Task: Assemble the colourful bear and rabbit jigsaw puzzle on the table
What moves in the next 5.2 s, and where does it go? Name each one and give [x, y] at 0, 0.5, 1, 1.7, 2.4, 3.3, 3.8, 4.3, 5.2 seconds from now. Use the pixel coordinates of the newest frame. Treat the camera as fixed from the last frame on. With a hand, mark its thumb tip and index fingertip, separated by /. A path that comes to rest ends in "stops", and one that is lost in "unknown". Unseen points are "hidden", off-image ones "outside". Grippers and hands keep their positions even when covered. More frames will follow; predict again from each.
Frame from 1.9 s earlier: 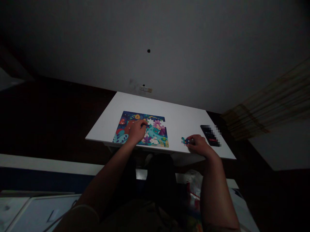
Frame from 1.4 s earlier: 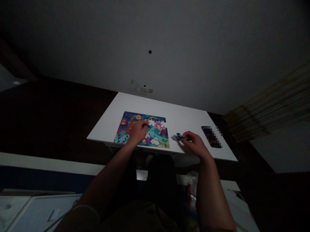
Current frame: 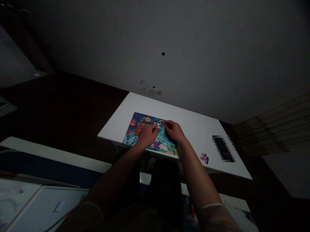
pink jigsaw piece: [204, 158] [204, 158] [204, 158] [204, 158] [207, 155] [188, 139] [177, 128] [174, 128] hidden
left hand: [155, 130]/[158, 132] [155, 130]/[158, 132] [159, 134]/[161, 132] [159, 135]/[162, 132] [162, 136]/[163, 127] stops
right hand: [165, 128]/[162, 124] [164, 126]/[160, 124] [161, 137]/[157, 131] [161, 137]/[157, 130] [200, 156]/[200, 153] [187, 139]/[184, 133] [173, 128]/[173, 125] [175, 129]/[173, 124] [166, 134]/[165, 125]

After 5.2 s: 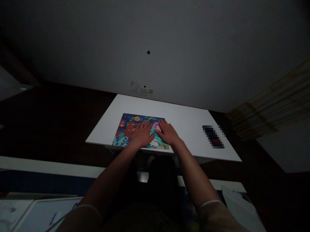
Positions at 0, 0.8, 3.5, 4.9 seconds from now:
colourful bear and rabbit jigsaw puzzle: [142, 131] [145, 130] [148, 127] [134, 123]
left hand: [154, 134]/[154, 125] [136, 130]/[134, 122] [138, 134]/[138, 124] [133, 132]/[130, 123]

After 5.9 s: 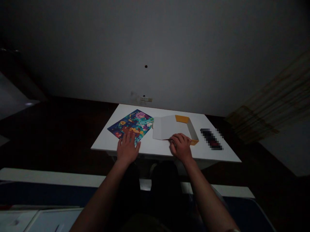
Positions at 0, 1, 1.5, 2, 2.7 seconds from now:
left hand: [138, 142]/[134, 133] [140, 153]/[144, 146] [145, 152]/[148, 142] [148, 147]/[148, 139] [142, 137]/[145, 133]
right hand: [172, 143]/[169, 140] [147, 141]/[140, 141] [147, 142]/[140, 140] [151, 144]/[143, 138] [152, 144]/[145, 135]

